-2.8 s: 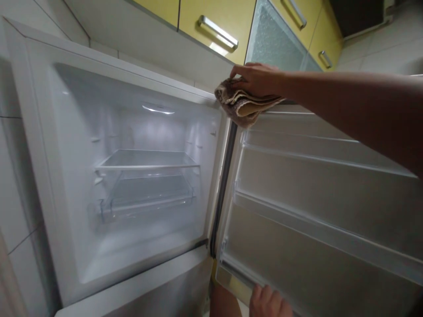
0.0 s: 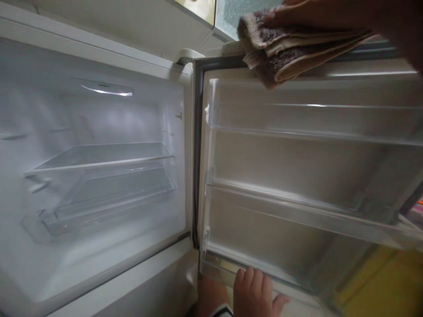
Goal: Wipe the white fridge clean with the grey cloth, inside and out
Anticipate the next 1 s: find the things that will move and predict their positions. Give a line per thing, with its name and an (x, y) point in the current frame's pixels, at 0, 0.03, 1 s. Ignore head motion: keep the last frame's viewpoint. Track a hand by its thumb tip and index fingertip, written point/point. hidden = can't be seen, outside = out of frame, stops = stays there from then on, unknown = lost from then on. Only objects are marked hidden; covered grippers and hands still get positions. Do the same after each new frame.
left hand: (272, 286)/(267, 269) (272, 286)/(266, 270) (292, 295)/(270, 291)

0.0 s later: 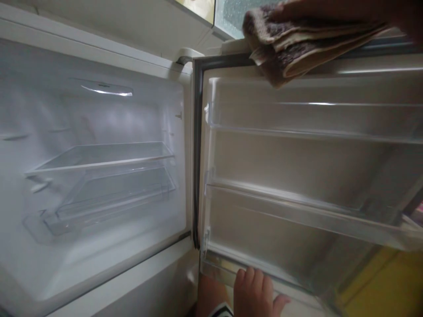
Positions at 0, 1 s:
left hand: (273, 286)/(268, 270) (293, 296)/(271, 291)

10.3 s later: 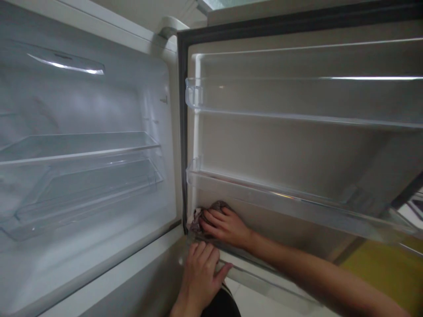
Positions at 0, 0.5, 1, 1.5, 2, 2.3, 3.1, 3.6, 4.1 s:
grey cloth with beige trim: (210, 220) (222, 240) (270, 266) (231, 236) (218, 230) (234, 245) (242, 222) (253, 193) (223, 179)
left hand: (228, 259)/(219, 262) (229, 262)/(222, 265) (230, 263)/(222, 263) (222, 248)/(220, 257) (223, 249)/(220, 256) (223, 248)/(219, 255) (217, 248)/(216, 257) (222, 249)/(219, 258) (222, 246)/(220, 254)
right hand: (208, 226)/(201, 218) (222, 257)/(216, 253) (277, 269)/(262, 268) (231, 250)/(221, 247) (218, 243)/(211, 241) (238, 258)/(226, 257) unknown

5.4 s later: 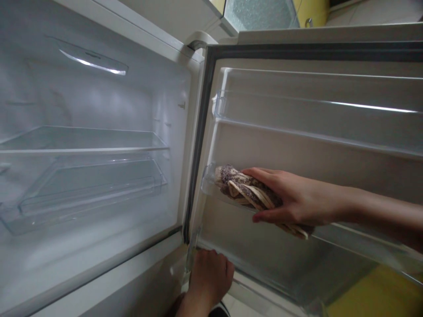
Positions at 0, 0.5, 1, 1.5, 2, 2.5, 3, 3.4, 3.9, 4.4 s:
grey cloth with beige trim: (254, 194) (251, 191) (292, 200) (316, 176) (264, 196) (250, 192) (274, 197) (291, 199) (261, 195) (267, 197)
right hand: (249, 218)/(238, 183) (253, 217)/(238, 176) (295, 221)/(273, 187) (317, 170)/(301, 160) (259, 190)/(239, 178) (229, 188)/(209, 178) (254, 189)/(234, 188) (263, 193)/(243, 191) (237, 184)/(223, 185) (242, 184)/(235, 187)

